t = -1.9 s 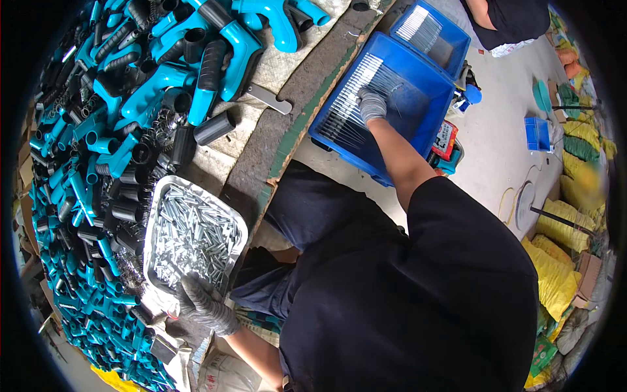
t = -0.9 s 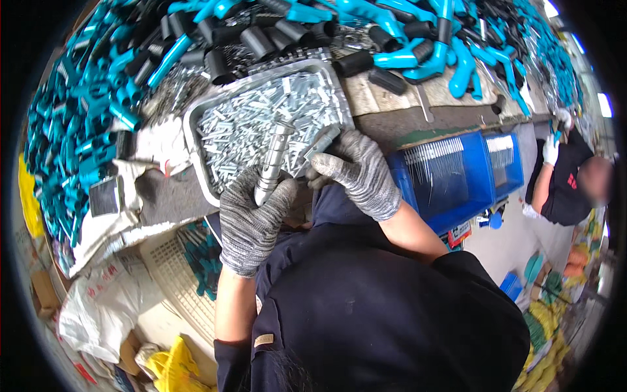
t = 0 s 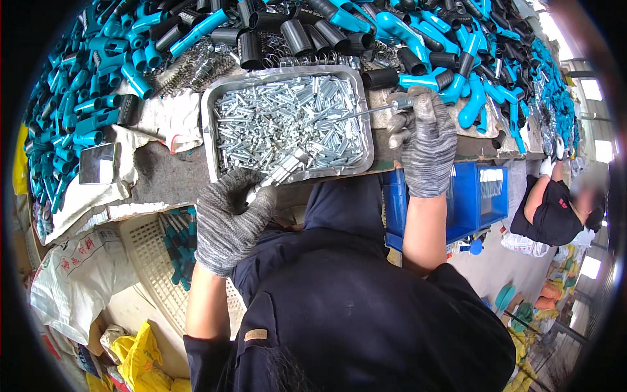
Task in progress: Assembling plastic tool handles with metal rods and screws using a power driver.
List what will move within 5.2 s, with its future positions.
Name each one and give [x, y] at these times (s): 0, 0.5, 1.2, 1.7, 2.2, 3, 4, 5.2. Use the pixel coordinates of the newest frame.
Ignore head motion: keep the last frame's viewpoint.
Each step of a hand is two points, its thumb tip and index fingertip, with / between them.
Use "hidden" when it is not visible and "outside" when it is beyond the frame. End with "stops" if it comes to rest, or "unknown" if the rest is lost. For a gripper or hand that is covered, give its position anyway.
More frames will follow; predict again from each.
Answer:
silver metal tube: [280, 173] [285, 169] [295, 165] [297, 153] [293, 128] [286, 124] hidden hidden
thin metal rod with flat end: [370, 111] [356, 119] [328, 125] hidden hidden hidden hidden hidden
teal slotted plastic housing: hidden hidden hidden hidden hidden [284, 8] [309, 171] [269, 136]
left hand: [270, 188]/[267, 183] [273, 184]/[271, 179] [284, 181]/[280, 178] [284, 169]/[289, 175] [284, 144]/[277, 146] [276, 140]/[276, 146] [306, 197]/[307, 181] [274, 166]/[257, 140]
right hand: [423, 95]/[405, 94] [410, 95]/[390, 94] [343, 120]/[329, 124] [330, 125]/[308, 121] [359, 29]/[352, 20] [260, 28]/outside [324, 159]/[311, 154] [280, 145]/[288, 140]

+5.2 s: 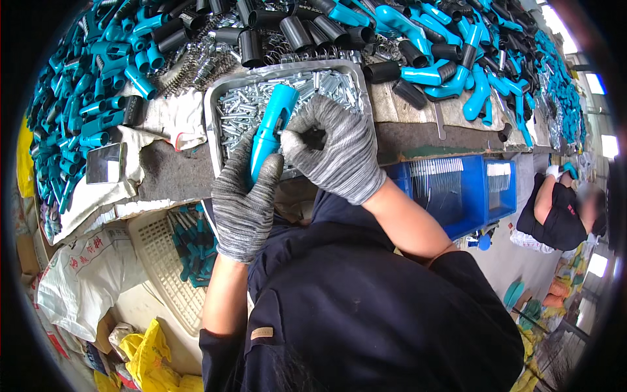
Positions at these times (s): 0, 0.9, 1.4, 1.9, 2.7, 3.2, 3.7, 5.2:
silver metal tube: hidden [369, 156] [342, 189] [341, 194] [338, 191] [334, 191] [340, 192] [347, 199]
teal slotted plastic housing: [271, 130] [388, 95] [310, 126] [306, 130] [312, 120] [317, 121] [316, 124] [324, 114]
left hand: [278, 159]/[260, 135] [272, 124]/[266, 114] [278, 121]/[274, 115] [306, 134]/[296, 135] [311, 136]/[301, 130] [310, 131]/[304, 113] [308, 129]/[302, 124] [320, 113]/[303, 113]
right hand: [283, 139]/[291, 133] [409, 96]/[369, 91] [332, 119]/[310, 139] [329, 141]/[304, 112] [330, 134]/[322, 99] [333, 126]/[319, 107] [328, 135]/[310, 115] [349, 104]/[299, 122]

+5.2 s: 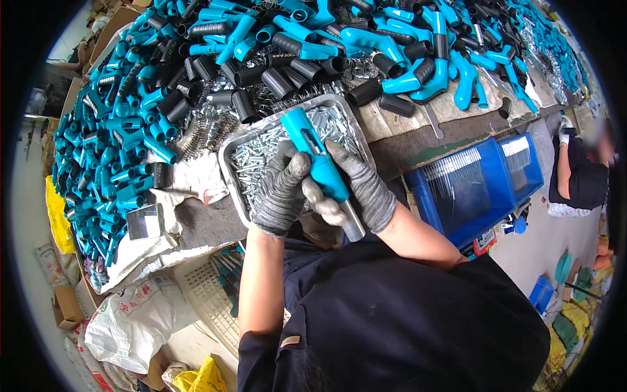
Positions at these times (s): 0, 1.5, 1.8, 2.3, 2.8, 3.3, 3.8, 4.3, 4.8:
silver metal tube: [351, 221] hidden hidden hidden hidden hidden hidden hidden [391, 238]
teal slotted plastic housing: [315, 154] [318, 202] [331, 148] [330, 156] [349, 137] [350, 135] [348, 151] [342, 165] [348, 205]
black plastic sleeve: [245, 106] [296, 186] [324, 124] [316, 132] [344, 122] [343, 118] [335, 137] [322, 154] [322, 182]
teal pistol-grip handle: hidden hidden hidden hidden hidden [229, 20] [238, 69] [260, 128] [265, 138]
left hand: [309, 154]/[298, 156] [287, 151]/[276, 156] [273, 82]/[257, 97] [207, 100]/[208, 91] [301, 55]/[275, 56] [198, 19]/[204, 26] [169, 68]/[190, 79] [262, 102]/[234, 120] [279, 129]/[259, 100]
right hand: [333, 139]/[295, 166] [311, 210]/[304, 197] [323, 139]/[321, 116] [323, 142]/[315, 135] [344, 140]/[344, 125] [348, 135]/[346, 119] [337, 159]/[339, 130] [319, 174]/[333, 138] [340, 171]/[303, 207]

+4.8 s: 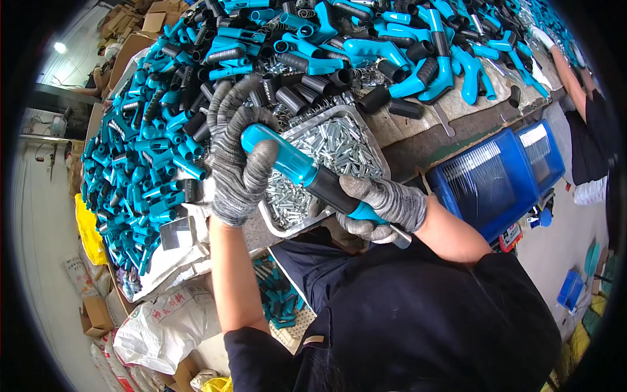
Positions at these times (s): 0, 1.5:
black plastic sleeve: [332, 189] [309, 217]
teal pistol-grip handle: [276, 154] [249, 182]
left hand: [286, 145]/[269, 121] [221, 109]/[261, 93]
right hand: [345, 177]/[318, 213] [329, 200]/[323, 217]

